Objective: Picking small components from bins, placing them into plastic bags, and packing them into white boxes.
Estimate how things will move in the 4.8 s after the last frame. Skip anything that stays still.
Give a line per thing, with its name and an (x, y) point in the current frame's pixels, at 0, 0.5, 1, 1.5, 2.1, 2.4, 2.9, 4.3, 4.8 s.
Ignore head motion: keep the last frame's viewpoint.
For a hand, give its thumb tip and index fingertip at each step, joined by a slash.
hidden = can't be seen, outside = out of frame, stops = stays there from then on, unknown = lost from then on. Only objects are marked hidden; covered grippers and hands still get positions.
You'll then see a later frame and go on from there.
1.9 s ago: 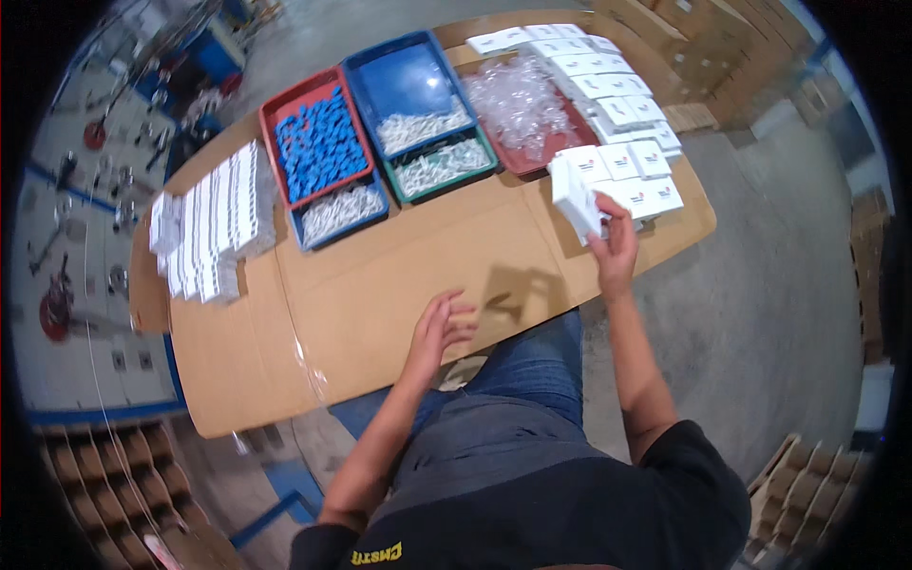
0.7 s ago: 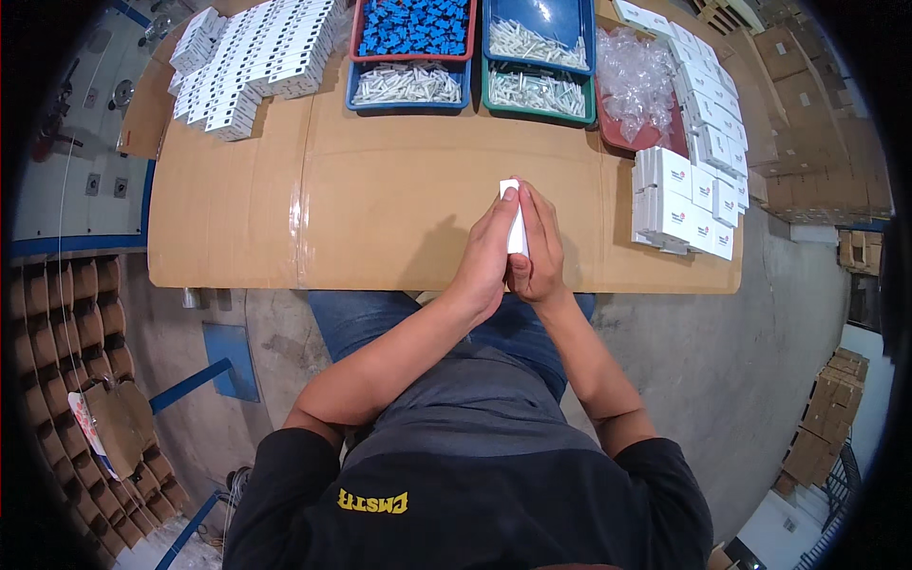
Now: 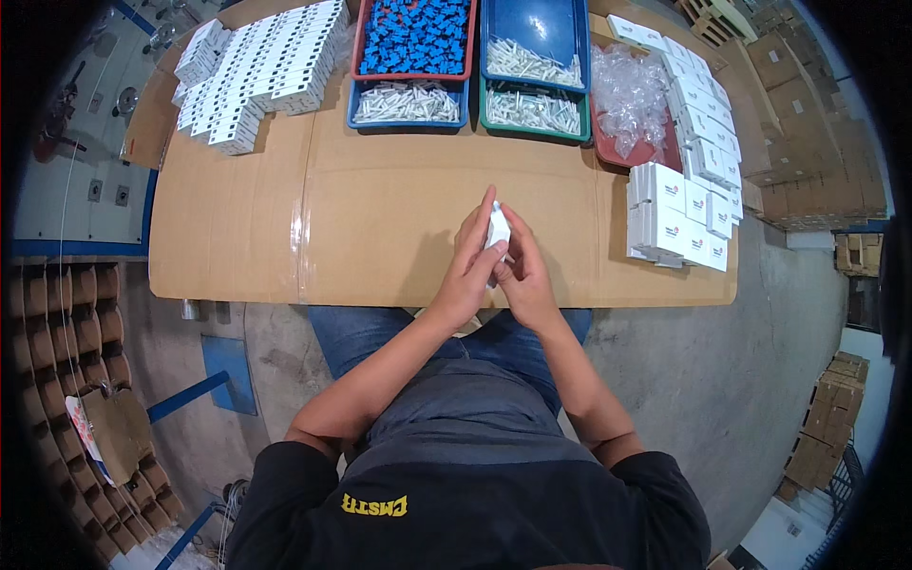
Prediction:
white plastic box base: (494, 228) (478, 265) (473, 264) (473, 261) (472, 263) (466, 258) (462, 251) (441, 313) (446, 257)
white square box lid: (504, 228) (487, 264) (480, 262) (483, 259) (485, 263) (477, 258) (473, 249) (454, 314) (464, 254)
left hand: (494, 233)/(485, 194) (469, 245)/(501, 257) (466, 248)/(494, 251) (473, 253)/(470, 233) (466, 240)/(494, 247) (464, 242)/(481, 238) (463, 269)/(458, 214) (460, 345)/(444, 275) (456, 291)/(420, 212)
right hand: (489, 263)/(504, 210) (472, 290)/(481, 238) (473, 288)/(474, 242) (474, 266)/(479, 223) (463, 306)/(483, 229) (464, 293)/(481, 224) (466, 265)/(473, 221) (477, 275)/(429, 251) (479, 287)/(465, 227)

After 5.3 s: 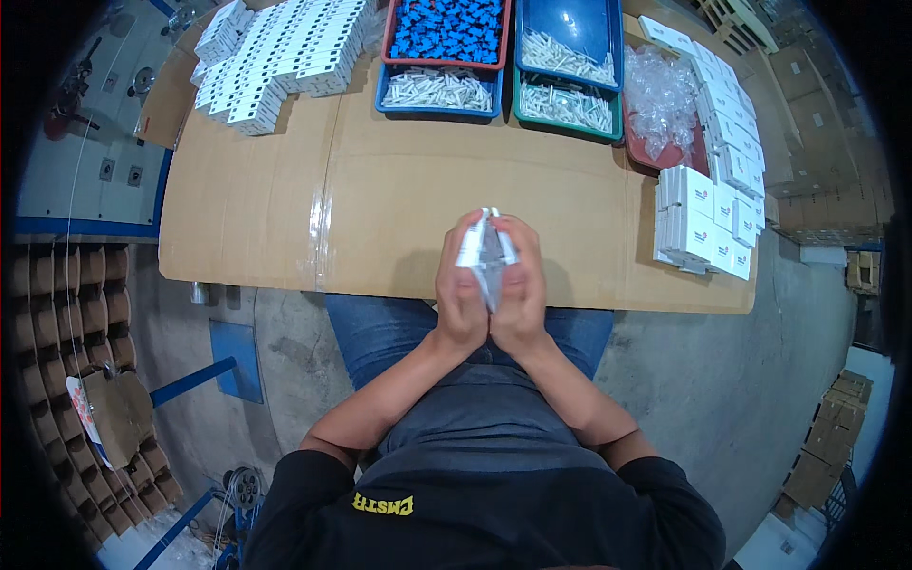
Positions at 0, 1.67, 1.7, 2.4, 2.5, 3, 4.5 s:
white plastic box base: (473, 254) (454, 182) stops
white square box lid: (503, 252) (546, 196) stops
small clear plastic bag: hidden hidden hidden hidden (681, 73) (698, 70) (503, 234)
left hand: (452, 266)/(470, 211) (470, 215)/(428, 171) (462, 217)/(419, 176) (454, 225)/(416, 183) (453, 224)/(418, 182) (440, 221)/(423, 194) (503, 243)/(498, 236)
right hand: (515, 264)/(507, 215) (558, 211)/(568, 194) (564, 203)/(572, 188) (681, 72)/(678, 67) (684, 75)/(682, 71) (707, 67)/(708, 65) (516, 240)/(507, 237)

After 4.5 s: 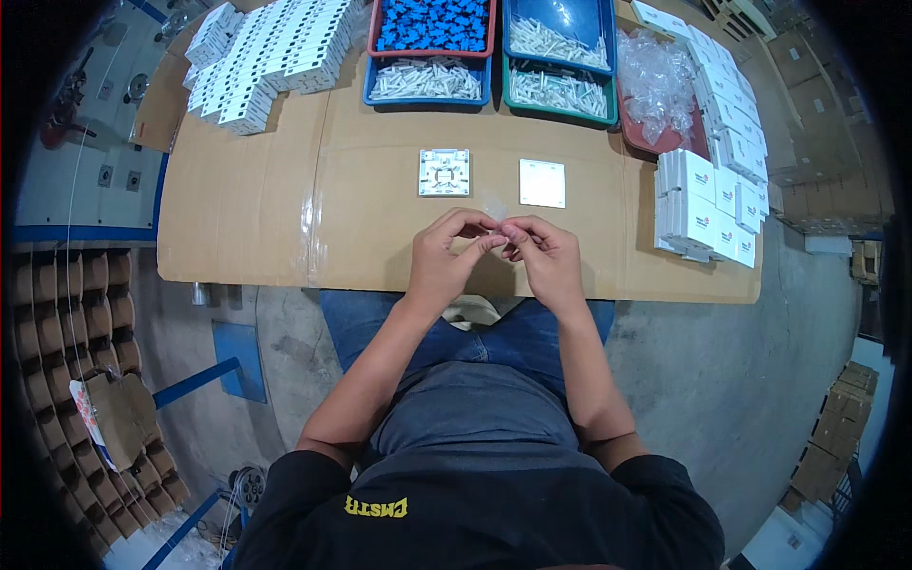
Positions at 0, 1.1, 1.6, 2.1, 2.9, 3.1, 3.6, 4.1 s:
small clear plastic bag: (494, 222) (488, 222) (472, 227) (478, 229) (449, 232) (432, 235) (415, 244) (436, 231)
left hand: (493, 232)/(489, 225) (490, 229)/(494, 229) (464, 214)/(475, 214) (471, 219)/(479, 219) (462, 238)/(454, 208) (446, 238)/(434, 212) (398, 235)/(419, 224) (418, 212)/(452, 210)
right hand: (508, 229)/(499, 226) (512, 222)/(510, 215) (492, 236)/(493, 221) (496, 234)/(485, 228) (494, 191)/(490, 190) (478, 103)/(479, 100) (474, 84)/(473, 83) (471, 176)/(465, 169)

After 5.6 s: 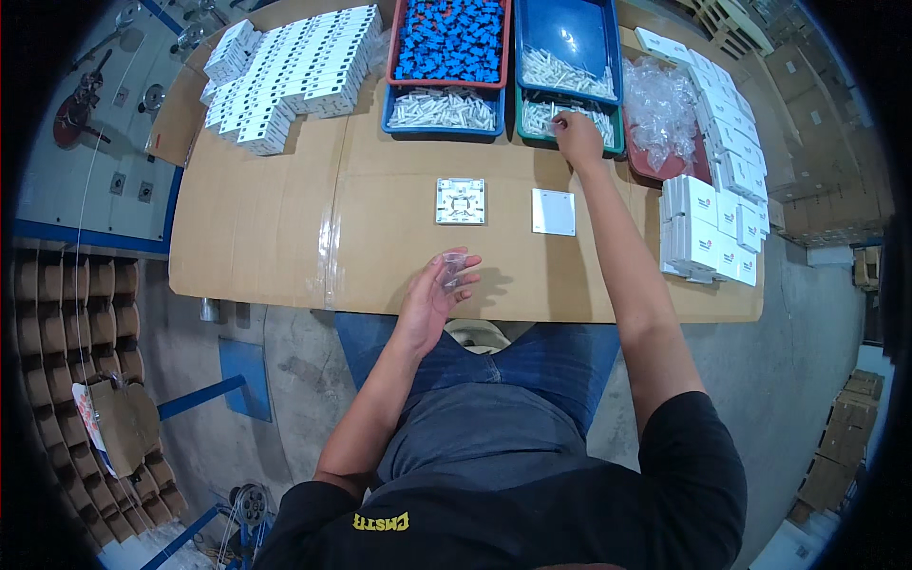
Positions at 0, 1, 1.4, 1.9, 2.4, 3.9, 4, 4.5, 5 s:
small clear plastic bag: (452, 271) (467, 261) (465, 267) (465, 260) (461, 275) (456, 255) (459, 271) (444, 284) (424, 250)
small metal screw: (556, 121) (478, 238) (463, 260) hidden hidden hidden hidden hidden hidden
white wall plug: hidden hidden hidden hidden hidden (455, 265) (457, 276) (441, 294) (429, 266)
left hand: (436, 256)/(464, 250) (447, 247)/(477, 243) (447, 250)/(470, 243) (447, 248)/(474, 244) (454, 264)/(475, 262) (439, 242)/(467, 239) (439, 257)/(469, 255) (431, 270)/(464, 271) (398, 241)/(433, 229)
right hand: (557, 127)/(555, 122) (480, 231)/(474, 228) (461, 246)/(459, 243) (465, 232)/(461, 231) (558, 125)/(561, 127) (468, 229)/(461, 227) (477, 212)/(469, 211) (472, 117)/(474, 117) (474, 107)/(477, 107)

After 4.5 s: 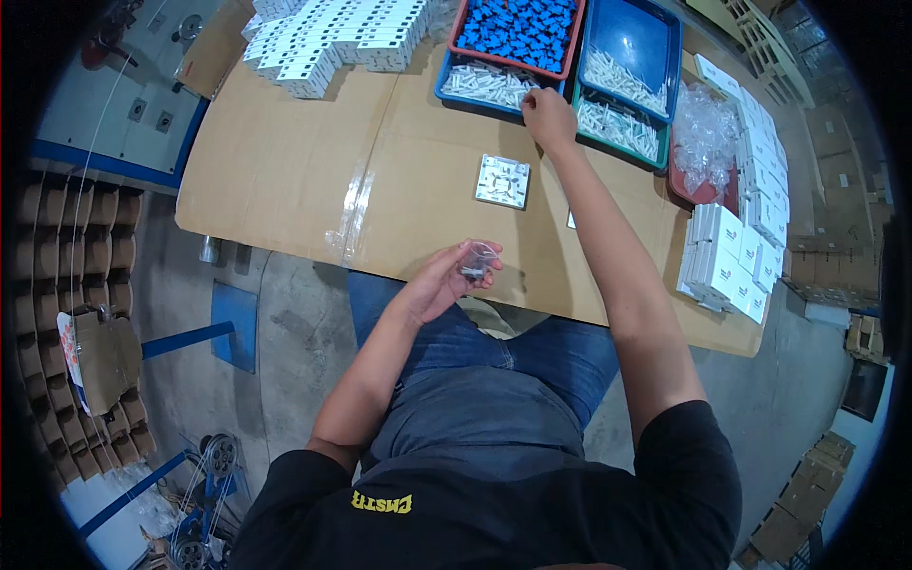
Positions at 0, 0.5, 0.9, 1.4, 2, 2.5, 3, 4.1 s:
small clear plastic bag: (476, 261) (461, 223) (474, 223) (468, 221) (472, 218) (480, 226) (469, 218) (490, 220)
white wall plug: (472, 271) (464, 240) (475, 240) (470, 238) (471, 234) (478, 242) (468, 234) (488, 235)
white wall plug: hidden hidden hidden hidden hidden hidden (528, 81) (501, 196)
left hand: (466, 245)/(497, 251) (437, 209)/(474, 203) (449, 207)/(489, 205) (444, 205)/(482, 198) (450, 203)/(486, 198) (457, 209)/(494, 207) (446, 201)/(483, 197) (469, 206)/(505, 203)
right hand: (526, 102)/(528, 102) (530, 93)/(533, 93) (537, 91)/(536, 86) (519, 99)/(518, 92) (537, 110)/(538, 107) (526, 90)/(519, 85) (528, 85)/(528, 79) (519, 192)/(509, 191)

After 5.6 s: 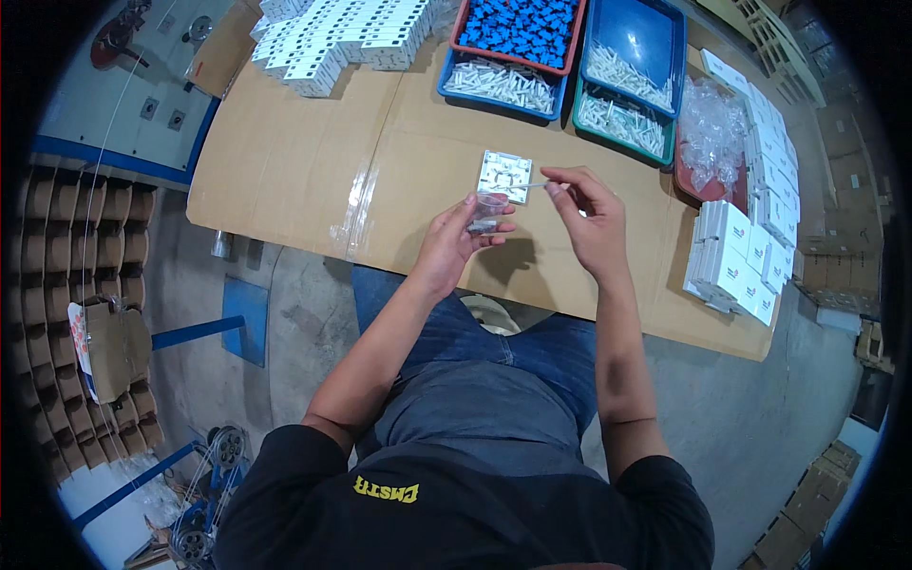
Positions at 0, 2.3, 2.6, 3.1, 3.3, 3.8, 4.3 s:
small clear plastic bag: (487, 212) (498, 232) stops
white wall plug: (483, 224) (495, 243) stops
left hand: (466, 193)/(499, 199) (489, 221)/(494, 215) (495, 225)/(499, 220) stops
right hand: (552, 187)/(547, 173) (516, 227)/(517, 223) (509, 231)/(511, 227) stops

